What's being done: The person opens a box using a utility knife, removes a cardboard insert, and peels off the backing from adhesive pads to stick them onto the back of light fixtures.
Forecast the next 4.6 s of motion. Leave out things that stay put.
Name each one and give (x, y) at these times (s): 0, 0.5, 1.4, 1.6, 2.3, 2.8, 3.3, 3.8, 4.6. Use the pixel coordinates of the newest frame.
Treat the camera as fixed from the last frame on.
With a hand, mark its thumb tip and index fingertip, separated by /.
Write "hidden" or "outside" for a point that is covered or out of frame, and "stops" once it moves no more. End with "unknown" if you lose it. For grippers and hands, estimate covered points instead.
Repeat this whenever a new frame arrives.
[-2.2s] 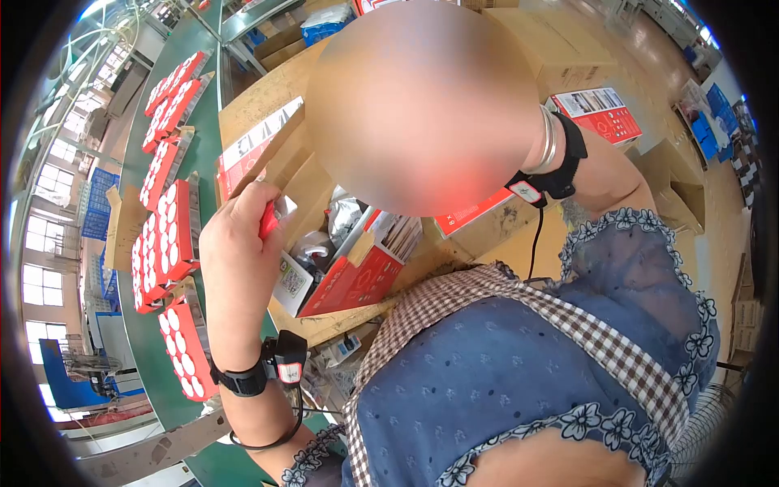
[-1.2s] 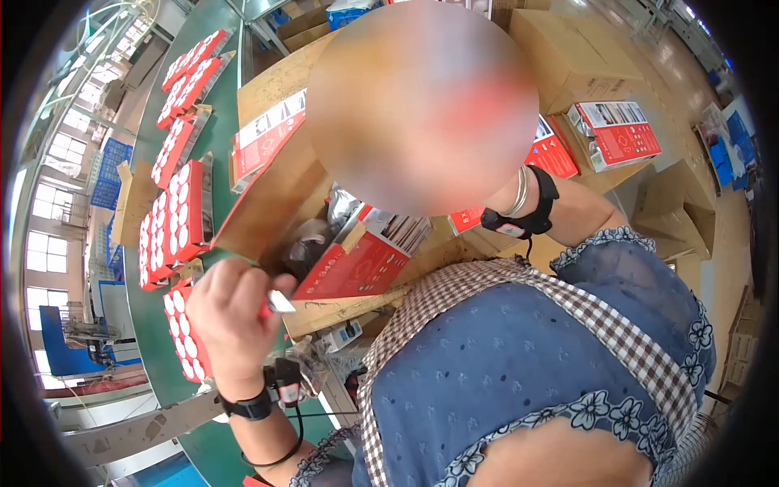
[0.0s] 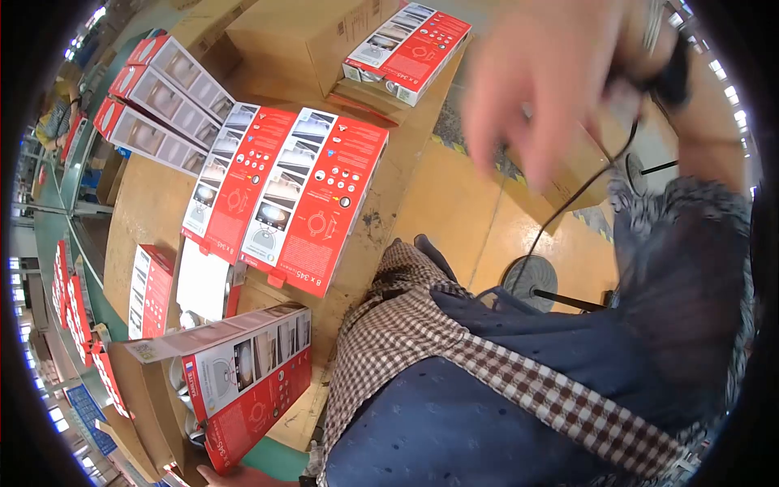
red utility knife: hidden hidden (279, 261) (270, 291) hidden hidden hidden (90, 153) hidden
red and white light fixture box: (237, 384) (231, 385) (431, 74) (428, 59) (422, 52) stops
red and white light fixture box: (148, 140) (148, 140) (148, 140) (148, 140) (148, 140) (148, 140) (133, 136) (134, 167) (105, 352)
left hand: (211, 463)/(203, 456) (206, 461)/(192, 440) (300, 243)/(304, 235) (284, 274)/(288, 266) (145, 376)/(156, 379) (109, 343)/(112, 343) (118, 96)/(89, 119) (102, 143)/(83, 155) unknown
right hand: (543, 207)/(509, 163) (121, 336)/(109, 255) (509, 46)/(498, 47) (492, 9)/(483, 15) (380, 57)/(371, 49) (269, 174)/(267, 168) (258, 187)/(255, 181) (299, 174)/(296, 171) (183, 312)/(123, 185)

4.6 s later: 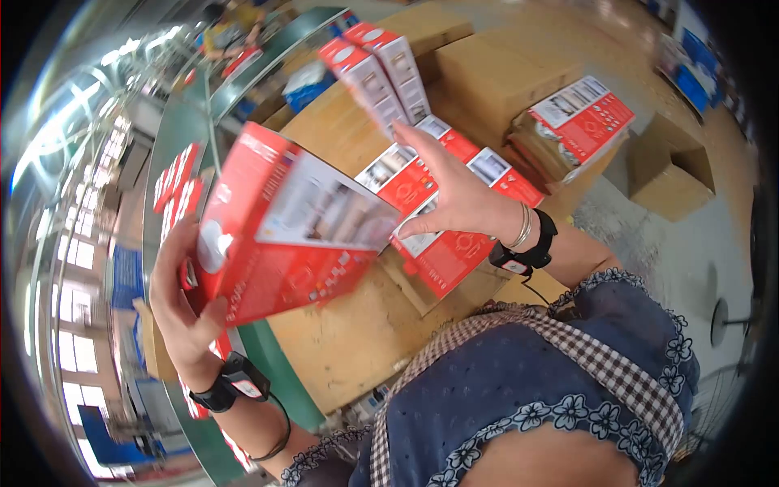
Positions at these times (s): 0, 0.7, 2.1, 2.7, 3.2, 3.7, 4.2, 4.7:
red utility knife: (187, 275) (277, 349) (294, 351) (279, 352) (244, 339) (258, 312) (274, 364) (257, 373)
red and white light fixture box: (292, 231) (339, 297) (356, 308) (355, 302) (360, 264) (351, 292) (344, 324) (327, 324)
left hand: (218, 297)/(186, 224) (276, 353)/(280, 341) (304, 349)/(291, 343) (294, 344)/(279, 332) (256, 325)/(252, 315) (280, 309)/(276, 293) (305, 355)/(284, 340) (297, 372)/(266, 337)
right hand: (399, 231)/(396, 126) (367, 370)/(339, 284) (376, 391)/(325, 354) (375, 383)/(326, 343) (405, 310)/(357, 273) (357, 251)/(322, 230) (368, 342)/(332, 313) (332, 322)/(317, 330)

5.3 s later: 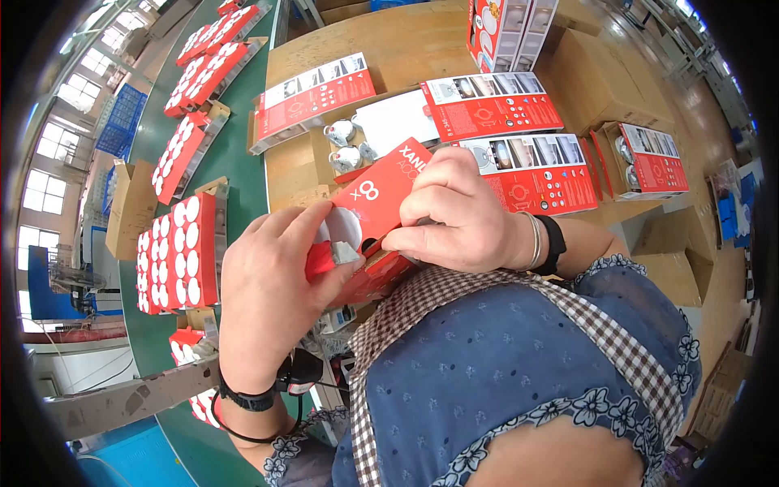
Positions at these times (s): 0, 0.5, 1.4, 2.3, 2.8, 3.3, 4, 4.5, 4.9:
red utility knife: (329, 257) (307, 218) (275, 195) hidden hidden hidden hidden outside outside
red and white light fixture box: (375, 219) (358, 216) (349, 213) (364, 206) (282, 101) (388, 30) (385, 21) stops
red and white light fixture box: (502, 34) (502, 34) (502, 34) (502, 34) (502, 34) (502, 34) (504, 21) outside outside
left hand: (341, 263)/(322, 205) (304, 227)/(307, 171) (275, 162)/(256, 145) (279, 252)/(266, 227) (171, 54)/(183, 52) (343, 35)/(345, 36) outside outside outside
right hand: (405, 250)/(393, 242) (381, 230)/(380, 212) (397, 238)/(395, 220) (429, 238)/(432, 226) (588, 161)/(592, 156) (611, 188)/(615, 186) (595, 169)/(598, 167) (597, 183)/(600, 181) (573, 128)/(598, 62)

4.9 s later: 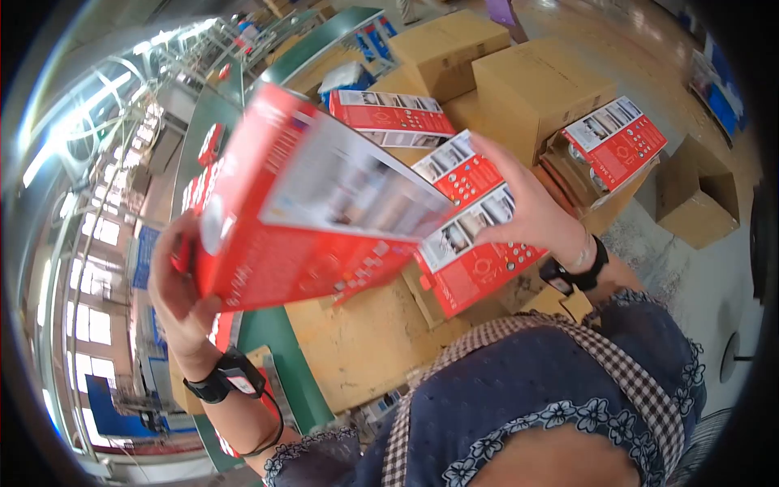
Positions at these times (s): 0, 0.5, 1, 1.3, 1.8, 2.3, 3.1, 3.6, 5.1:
red utility knife: (181, 253) (219, 358) (310, 369) (315, 372) (306, 371) (297, 374) (293, 388) (288, 385) (262, 336)
red and white light fixture box: (316, 207) (341, 301) (363, 323) (369, 319) (365, 329) (359, 334) (352, 336) (348, 334) (341, 322)
left hand: (215, 296)/(184, 218) (220, 368)/(207, 332) (318, 367)/(306, 360) (326, 372)/(309, 366) (316, 371)/(300, 365) (305, 377)/(296, 367) (302, 389)/(291, 383) (296, 385)/(283, 378) (266, 325)/(269, 320)
right hand: (472, 234)/(472, 144) (373, 368)/(352, 285) (393, 401)/(353, 325) (388, 401)/(334, 360) (380, 409)/(333, 374) (374, 413)/(330, 378) (361, 413)/(318, 380) (360, 412)/(318, 377) (325, 336)/(315, 332)

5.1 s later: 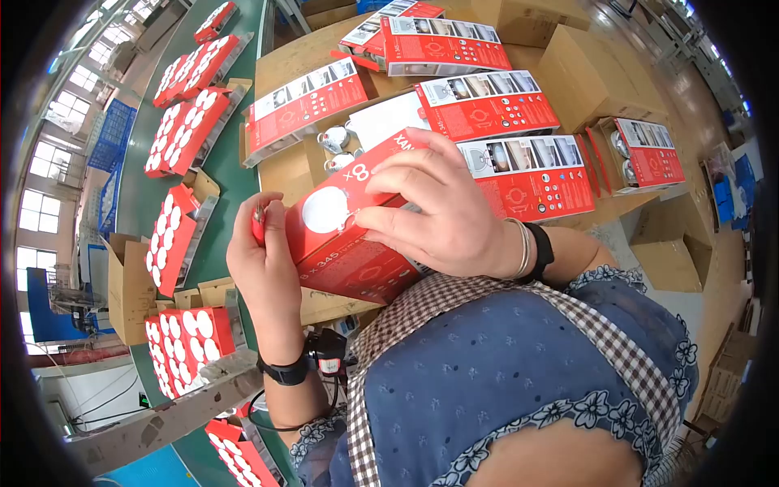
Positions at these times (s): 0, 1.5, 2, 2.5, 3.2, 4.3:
red utility knife: (258, 223) (271, 198) (315, 208) (308, 171) (308, 164) (303, 136)
red and white light fixture box: (359, 225) (371, 213) (376, 207) (375, 198) (367, 203) (374, 198)
left hand: (270, 205)/(273, 200) (287, 182)/(292, 181) (334, 210)/(341, 168) (324, 177)/(320, 144) (325, 165)/(313, 131) (317, 164)/(330, 135)
right hand: (382, 233)/(372, 224) (406, 234)/(413, 216) (399, 216)/(387, 205) (401, 182)/(397, 148) (391, 209)/(391, 191) (416, 243)/(424, 231)

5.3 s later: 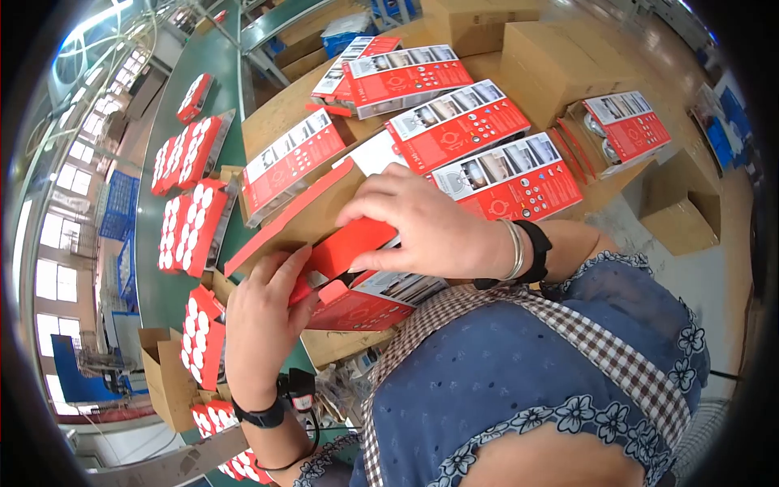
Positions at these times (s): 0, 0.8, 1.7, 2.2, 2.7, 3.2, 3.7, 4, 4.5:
red utility knife: (304, 287) (249, 294) hidden hidden hidden (318, 63) (331, 212) (386, 219) (392, 215)
red and white light fixture box: (347, 262) (334, 265) (318, 67) (292, 140) (306, 129) stops
red and white light fixture box: (407, 78) (407, 78) (407, 78) (407, 78) (409, 75) (388, 46) (433, 216) (454, 207) (459, 212)
left hand: (308, 296)/(307, 254) (251, 294)/(247, 273) (256, 94)/(251, 101) (264, 179)/(263, 189) (360, 94)/(361, 108) (331, 52)/(333, 58) (353, 223)/(343, 189) (421, 238)/(402, 191) (397, 217)/(394, 201)
right hand: (360, 264)/(350, 226) (408, 284)/(379, 179) (584, 185)/(581, 179) (526, 159)/(522, 156) (512, 166)/(512, 161) (512, 229)/(496, 189) (517, 175)/(509, 152) (507, 237)/(488, 159) (497, 267)/(504, 189)

